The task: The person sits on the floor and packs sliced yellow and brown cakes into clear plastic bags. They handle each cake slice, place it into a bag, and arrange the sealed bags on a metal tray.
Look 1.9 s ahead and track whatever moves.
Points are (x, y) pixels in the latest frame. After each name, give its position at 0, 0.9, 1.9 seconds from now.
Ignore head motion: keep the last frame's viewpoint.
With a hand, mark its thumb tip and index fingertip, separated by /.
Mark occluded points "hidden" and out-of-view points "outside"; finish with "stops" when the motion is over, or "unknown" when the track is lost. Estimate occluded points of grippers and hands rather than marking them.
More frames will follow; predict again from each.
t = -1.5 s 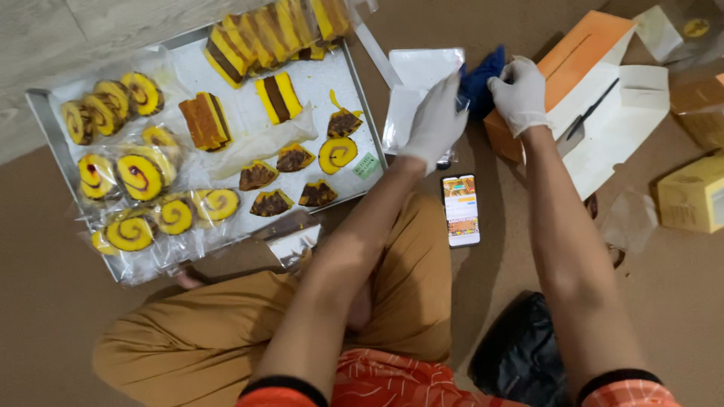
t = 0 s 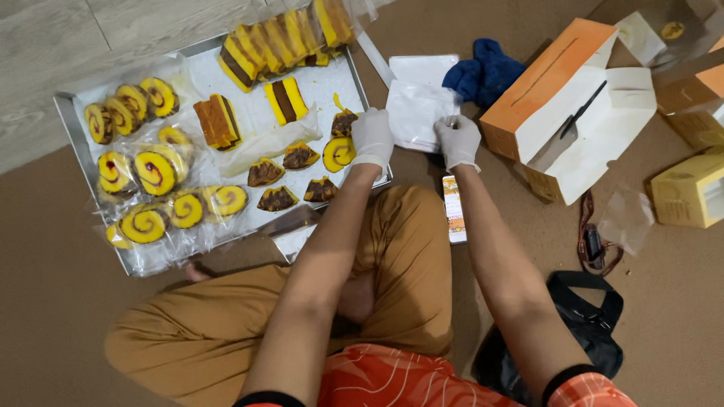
clear plastic bag: (416, 114) (422, 119) (408, 199)
left hand: (386, 127)/(387, 124) (392, 113)/(395, 118) (384, 208)/(395, 180)
right hand: (438, 119)/(442, 121) (433, 121)/(443, 117) (434, 200)/(457, 180)

